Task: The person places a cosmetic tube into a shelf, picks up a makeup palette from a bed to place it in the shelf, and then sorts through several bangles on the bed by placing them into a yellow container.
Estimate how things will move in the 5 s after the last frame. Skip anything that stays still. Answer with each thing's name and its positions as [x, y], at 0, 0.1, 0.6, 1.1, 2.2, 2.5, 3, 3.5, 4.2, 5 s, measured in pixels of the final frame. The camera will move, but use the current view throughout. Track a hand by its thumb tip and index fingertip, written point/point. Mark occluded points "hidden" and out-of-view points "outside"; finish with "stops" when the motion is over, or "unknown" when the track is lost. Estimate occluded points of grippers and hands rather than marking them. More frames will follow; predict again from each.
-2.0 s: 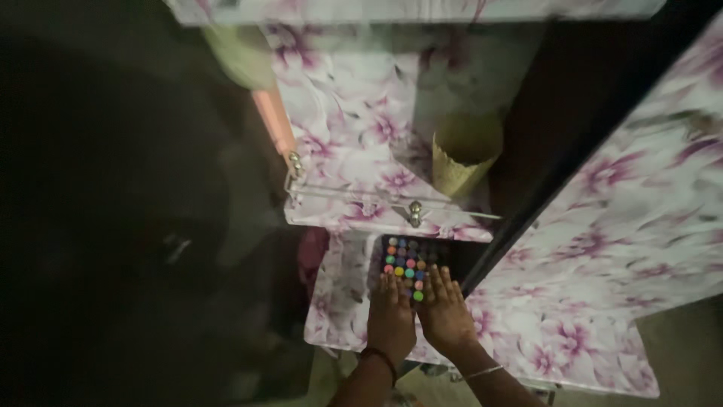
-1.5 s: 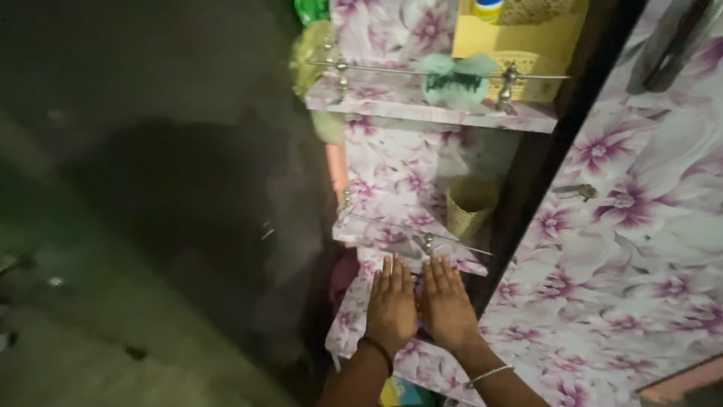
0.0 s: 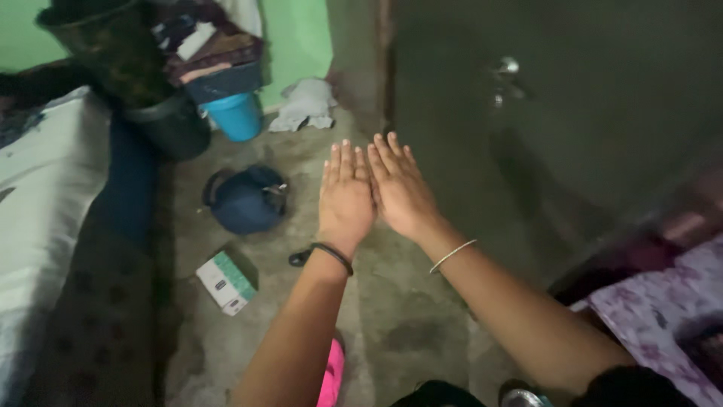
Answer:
left hand: [367, 183]/[357, 148] [352, 172]/[339, 142] [289, 154]/[272, 123] [223, 142]/[200, 116] [11, 173]/outside outside outside outside outside outside
right hand: [377, 182]/[373, 145] [359, 175]/[354, 140] [297, 148]/[283, 118] [231, 142]/[208, 110] [13, 166]/outside outside outside outside outside outside

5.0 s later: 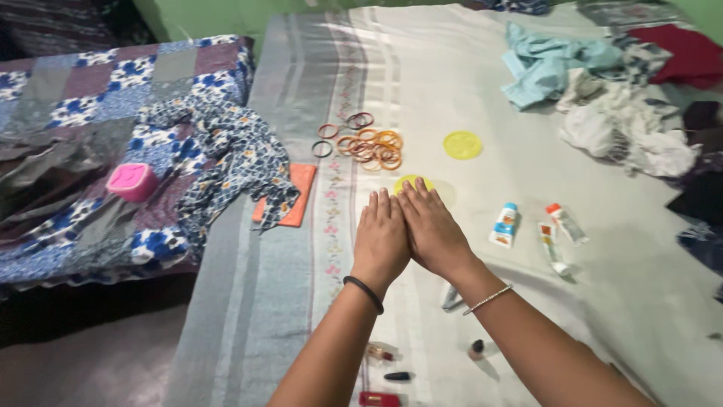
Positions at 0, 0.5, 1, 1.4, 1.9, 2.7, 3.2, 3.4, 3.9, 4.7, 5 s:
left hand: [401, 223]/[393, 195] [344, 229]/[343, 197] [295, 260]/[297, 223] [234, 287]/[234, 245] [85, 291]/[92, 244] [38, 198]/[41, 158] [127, 147]/[133, 115] [165, 141]/[173, 112] [211, 113]/[222, 88] [274, 117]/[286, 97] [311, 120]/[326, 104]
right hand: [407, 224]/[401, 193] [352, 232]/[350, 195] [305, 268]/[302, 226] [244, 297]/[241, 251] [96, 298]/[91, 250] [45, 202]/[44, 160] [129, 149]/[135, 115] [166, 139]/[176, 111] [210, 112]/[220, 85] [276, 118]/[288, 96] [316, 121]/[329, 103]

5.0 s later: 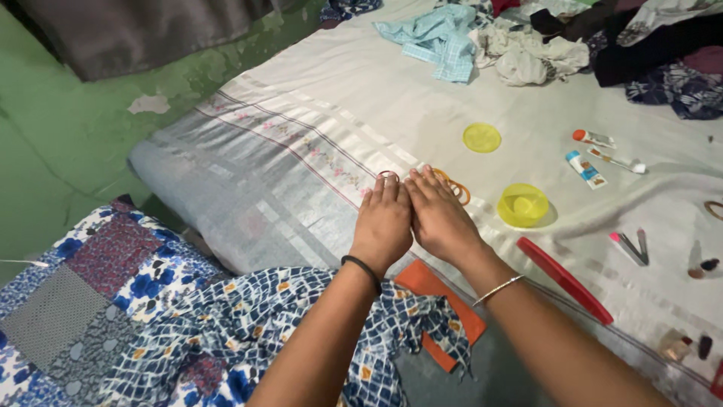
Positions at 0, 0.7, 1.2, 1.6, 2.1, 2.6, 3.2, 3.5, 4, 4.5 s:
orange studded bangle: hidden hidden [410, 204] [410, 204] [410, 205] [402, 202] [392, 196] [390, 195] [388, 192] [382, 190]
orange studded bangle: hidden [414, 191] [414, 191] [414, 191] [414, 191] [414, 191] [414, 191] [413, 192] [397, 184] [390, 185]
left hand: [402, 214]/[401, 182] [410, 210]/[412, 193] [415, 232]/[413, 217] [412, 231]/[412, 219] [409, 224]/[412, 217] [401, 210]/[398, 210] [396, 202]/[392, 202] [394, 200]/[390, 201] [390, 194]/[389, 197] [386, 192]/[383, 190]
right hand: [414, 210]/[410, 178] [421, 207]/[417, 189] [420, 220]/[417, 212] [421, 221]/[418, 216] [422, 220]/[417, 215] [408, 208]/[413, 188] [404, 209]/[404, 197] [405, 206]/[408, 203] [399, 192]/[393, 184] [394, 186]/[389, 180]

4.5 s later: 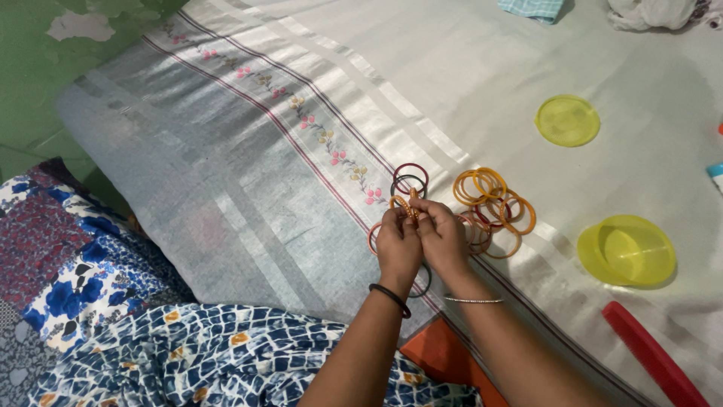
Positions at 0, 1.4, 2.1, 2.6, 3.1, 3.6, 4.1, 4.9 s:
orange studded bangle: [401, 207] [389, 204] [391, 207] [390, 210] [389, 206] [392, 197] [409, 207] [421, 222]
orange studded bangle: [413, 202] [395, 205] [398, 207] [396, 210] [395, 205] [397, 196] [414, 205] [425, 220]
dark green bangle: [408, 190] [408, 190] [411, 195] [400, 189] [395, 198] [404, 201] [419, 206] [429, 218]
left hand: [408, 217]/[403, 210] [393, 208]/[396, 201] [390, 206]/[400, 207] [373, 200]/[392, 207] [364, 198]/[382, 208] [387, 196]/[403, 201] [407, 222]/[402, 207] [403, 250]/[401, 244]
right hand: [422, 211]/[414, 200] [405, 212]/[409, 190] [409, 212]/[412, 208] [408, 204]/[410, 198] [408, 209]/[404, 197] [405, 213]/[409, 191] [408, 212]/[417, 187] [418, 227]/[428, 205]

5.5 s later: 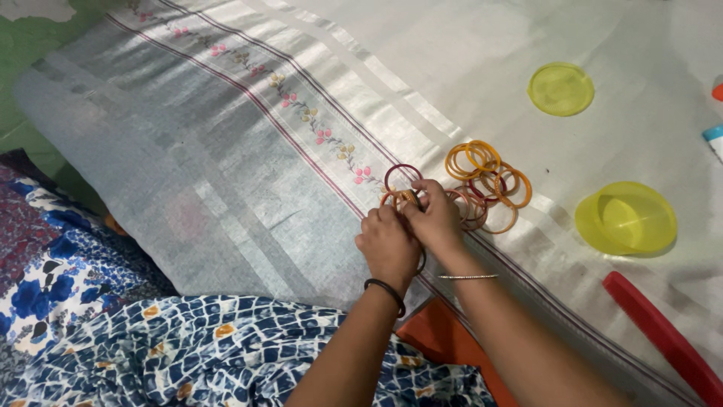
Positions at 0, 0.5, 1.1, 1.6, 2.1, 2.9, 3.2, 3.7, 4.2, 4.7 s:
orange studded bangle: [409, 199] [427, 194] [436, 198] [423, 198] [421, 198] [454, 242] [457, 245] [464, 231] [506, 226] [557, 226]
orange studded bangle: [412, 197] [431, 193] [442, 197] [429, 197] [426, 197] [460, 241] [463, 243] [470, 230] [512, 224] [564, 226]
dark green bangle: [417, 197] [434, 193] [447, 196] [434, 197] [430, 196] hidden hidden hidden [517, 219] [573, 225]
red-orange bangle: [392, 203] [418, 194] [429, 203] [416, 204] [414, 203] [449, 247] [452, 248] [463, 235] [506, 233] [559, 230]
maroon bangle: [403, 181] [403, 181] [406, 187] [393, 202] [406, 201] [444, 248] [447, 249] [458, 235] [502, 236] [553, 231]
dark green bangle: [412, 258] [412, 258] [412, 258] [412, 258] [412, 258] [417, 271] [425, 271] [453, 237] [494, 234] [548, 232]
left hand: [405, 219]/[395, 214] [418, 213]/[412, 208] [409, 223]/[410, 203] [402, 209]/[390, 202] [412, 216]/[403, 207] [400, 264]/[395, 255] [421, 260]/[409, 260] [447, 225]/[451, 225] [476, 210]/[502, 223] [559, 211]/[578, 218]
right hand: [404, 204]/[416, 185] [418, 198]/[429, 180] [429, 201]/[444, 178] [418, 206]/[431, 182] [415, 210]/[430, 187] [452, 244]/[472, 218] [455, 247]/[474, 225] [485, 229]/[487, 211] [551, 228]/[532, 215] [619, 228]/[601, 213]

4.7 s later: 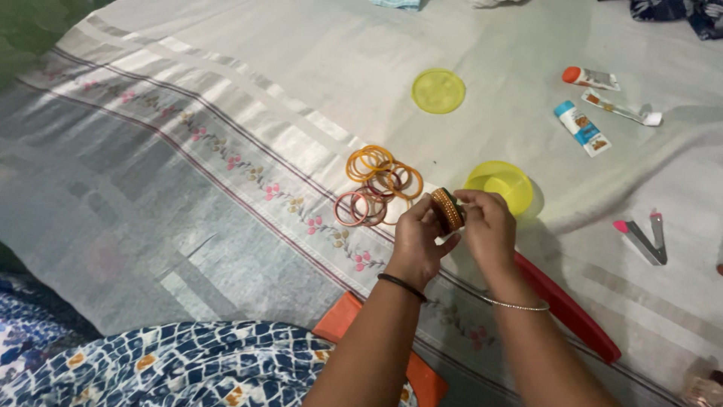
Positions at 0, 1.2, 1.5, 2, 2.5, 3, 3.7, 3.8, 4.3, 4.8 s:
yellow plastic container: [500, 188] [315, 232] [293, 238] [296, 236] [294, 230] stops
orange studded bangle: [444, 210] [308, 232] [286, 239] [290, 238] [294, 237] stops
orange studded bangle: [450, 209] [312, 230] [286, 237] [290, 236] [293, 235] stops
dark green bangle: [455, 207] [316, 230] [283, 240] [289, 240] [294, 239] stops
red-orange bangle: [441, 213] [302, 234] hidden hidden hidden [299, 238] stops
maroon bangle: [437, 215] [299, 233] hidden hidden hidden [299, 240] stops
dark green bangle: [435, 216] [294, 230] [285, 239] [294, 236] [288, 234] [288, 221] stops
bunch of orange and red bangles: [376, 184] [376, 184] [376, 184] [376, 184] [376, 184] [376, 165] [390, 163] [392, 164] [425, 168] [407, 171]
left hand: [426, 196]/[444, 200] [308, 250]/[284, 228] [287, 260]/[284, 241] [295, 253]/[296, 246] [298, 247]/[296, 244] [381, 198]/[369, 193] [388, 181]/[376, 134] [386, 177]/[378, 138] [418, 168]/[420, 162] [391, 193]/[400, 168]
right hand: [473, 203]/[460, 193] [327, 240]/[332, 242] [309, 250]/[313, 247] [319, 251]/[316, 238] [325, 240]/[322, 226] [392, 181]/[393, 169] [395, 169]/[391, 152] [399, 167]/[391, 155] [435, 185]/[432, 171] [415, 199]/[411, 176]

